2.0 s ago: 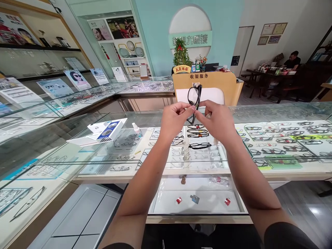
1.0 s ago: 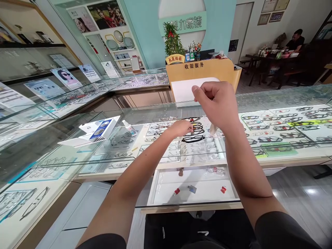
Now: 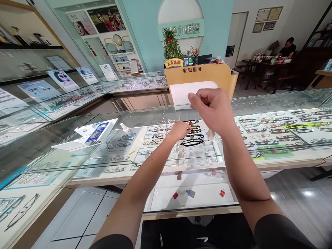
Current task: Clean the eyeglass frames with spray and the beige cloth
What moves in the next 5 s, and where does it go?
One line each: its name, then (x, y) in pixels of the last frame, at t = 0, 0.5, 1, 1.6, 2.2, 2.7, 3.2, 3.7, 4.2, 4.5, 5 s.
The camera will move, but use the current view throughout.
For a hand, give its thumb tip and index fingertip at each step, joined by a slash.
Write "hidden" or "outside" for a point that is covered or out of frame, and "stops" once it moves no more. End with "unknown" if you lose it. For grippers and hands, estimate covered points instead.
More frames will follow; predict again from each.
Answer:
black round eyeglasses: (193, 129) (179, 106) (167, 100) (175, 126) (172, 124) (176, 123) (178, 123) (179, 124) (161, 117) (169, 121) (177, 122)
beige cleaning cloth: (211, 133) (204, 135) (193, 139) hidden hidden hidden hidden hidden hidden hidden hidden
left hand: (190, 130)/(191, 132) (178, 109)/(179, 112) (166, 105)/(167, 110) (171, 130)/(172, 131) (171, 127)/(171, 130) (174, 125)/(175, 127) (175, 125)/(175, 127) (176, 126)/(177, 128) (162, 119)/(163, 122) (169, 122)/(170, 124) (174, 126)/(174, 128)
right hand: (187, 93)/(196, 112) (183, 98)/(189, 113) (167, 111)/(174, 118) (184, 129)/(186, 131) (184, 125)/(187, 125) (181, 128)/(178, 123) (183, 125)/(185, 124) (187, 125)/(190, 118) (185, 125)/(190, 128) (178, 129)/(182, 121) (175, 131)/(177, 126)

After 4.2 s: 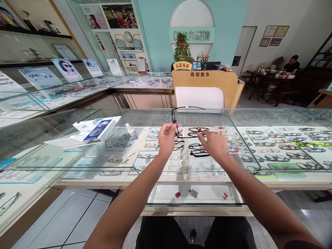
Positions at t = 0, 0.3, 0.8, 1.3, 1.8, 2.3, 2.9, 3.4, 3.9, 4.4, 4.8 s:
black round eyeglasses: (175, 122) (184, 127) (193, 130) (199, 127) (200, 130) (207, 130) (197, 141) (192, 143) (194, 142) (198, 137) (200, 136)
small white spray bottle: (131, 131) (131, 131) (131, 131) (130, 132) (130, 132) (141, 124) (174, 142) (180, 143) (181, 144) (186, 149) (175, 141)
left hand: (177, 125)/(176, 128) (186, 129)/(184, 131) (192, 135)/(190, 137) (146, 121)/(137, 117) (136, 134)/(127, 130) (150, 122)/(148, 122) (168, 124)/(179, 146) (181, 133)/(186, 148) (183, 134)/(186, 147) (191, 140)/(187, 153) (176, 128)/(182, 140)
right hand: (199, 133)/(203, 136) (193, 137)/(196, 129) (190, 139)/(191, 134) (194, 134)/(197, 131) (199, 133)/(201, 140) (206, 133)/(209, 144) (198, 142)/(195, 151) (192, 144)/(193, 155) (195, 142)/(190, 148) (200, 137)/(194, 139) (201, 135)/(195, 140)

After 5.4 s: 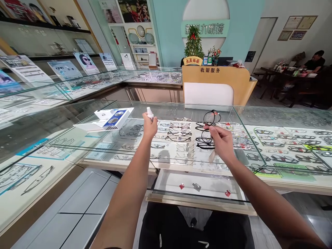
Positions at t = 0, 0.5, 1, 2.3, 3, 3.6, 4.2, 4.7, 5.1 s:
black round eyeglasses: (208, 127) (207, 128) (206, 128) (199, 132) (203, 135) stops
small white spray bottle: (150, 116) (146, 121) stops
beige cleaning cloth: (212, 156) (213, 157) (214, 156) (212, 158) (216, 147) (214, 145) (215, 147) (215, 147) (212, 147)
left hand: (157, 118)/(152, 115) (152, 123)/(148, 121) (146, 120)/(133, 116) (208, 155)/(196, 117) (207, 155)/(202, 120) (212, 156)/(210, 126) (213, 158)/(212, 126) (211, 154)/(209, 123) (212, 154)/(210, 125)
right hand: (210, 126)/(203, 131) (210, 127)/(203, 133) (210, 126)/(203, 132) (204, 129)/(199, 138) (212, 130)/(214, 128) (207, 133)/(212, 131) (205, 133)/(211, 134) (205, 134)/(213, 132) (207, 128)/(220, 131)

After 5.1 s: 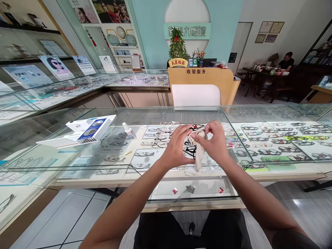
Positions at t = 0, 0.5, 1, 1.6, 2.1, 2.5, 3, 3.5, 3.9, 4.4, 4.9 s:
black round eyeglasses: (190, 144) (191, 144) (197, 132) (191, 134) (193, 134) (198, 139) (202, 139) (211, 135) (236, 138) (220, 149) (217, 152)
beige cleaning cloth: (200, 152) (201, 154) (201, 133) (193, 152) (196, 151) (199, 157) (192, 153) (170, 150) (157, 149) (173, 181) (172, 163)
left hand: (201, 159)/(195, 130) (201, 161)/(195, 131) (185, 142)/(187, 131) (194, 140)/(188, 141) (195, 143)/(191, 142) (198, 152)/(197, 145) (181, 145)/(183, 139) (170, 146)/(172, 144) (159, 140)/(163, 141) (171, 151)/(164, 160) (177, 135)/(156, 149)
right hand: (192, 133)/(206, 135) (191, 138)/(197, 144) (200, 128)/(199, 135) (189, 134)/(190, 138) (198, 127)/(196, 132) (205, 131)/(203, 137) (224, 118)/(220, 123) (240, 111)/(238, 119) (260, 113)/(252, 118) (236, 125)/(231, 130) (231, 117)/(227, 125)

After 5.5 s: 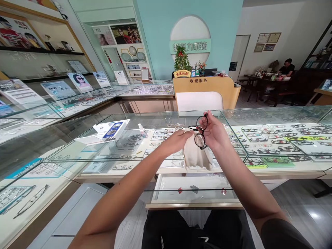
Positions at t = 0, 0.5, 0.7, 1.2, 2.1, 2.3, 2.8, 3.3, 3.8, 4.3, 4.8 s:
black round eyeglasses: (201, 131) (203, 128) (203, 127) (199, 126) (175, 116) (182, 107) (197, 92) (189, 97) (199, 106) (199, 105) (196, 108)
beige cleaning cloth: (195, 151) (201, 143) (200, 145) (198, 142) (174, 128) (178, 121) (194, 119) (183, 118) (194, 129) (194, 126) (191, 119)
left hand: (195, 131)/(188, 139) (203, 134)/(199, 141) (202, 133)/(198, 141) (206, 136)/(198, 139) (179, 124)/(175, 128) (183, 112)/(180, 120) (200, 100)/(195, 111) (194, 109)/(189, 116) (204, 119)/(199, 123) (203, 118)/(200, 122) (192, 109)/(193, 121)
right hand: (206, 107)/(207, 114) (208, 107)/(209, 112) (208, 105)/(208, 111) (203, 102)/(202, 109) (200, 131)/(200, 135) (200, 135)/(199, 139) (203, 136)/(201, 142) (199, 100)/(195, 107) (203, 107)/(200, 109) (202, 107)/(200, 108) (198, 108)/(195, 112)

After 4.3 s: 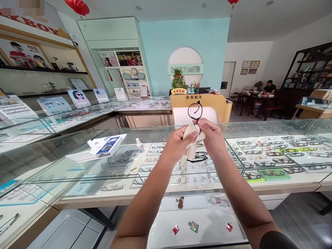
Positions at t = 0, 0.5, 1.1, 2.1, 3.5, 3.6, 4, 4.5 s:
black round eyeglasses: (196, 121) (193, 123) (193, 121) (195, 120) (201, 127) (197, 122) (188, 115) (188, 115)
beige cleaning cloth: (192, 139) (189, 133) (189, 133) (188, 136) (174, 134) (171, 130) (163, 126) (165, 125)
left hand: (200, 132)/(197, 136) (190, 124)/(191, 135) (192, 124)/(191, 134) (185, 122)/(189, 130) (193, 134)/(184, 119) (190, 130)/(179, 116) (182, 124)/(169, 111) (182, 123)/(169, 110)
right hand: (198, 123)/(196, 123) (195, 123)/(192, 127) (193, 122)/(190, 125) (198, 120)/(196, 122) (204, 124)/(203, 127) (207, 123)/(207, 117) (200, 125)/(205, 111) (199, 123)/(204, 111)

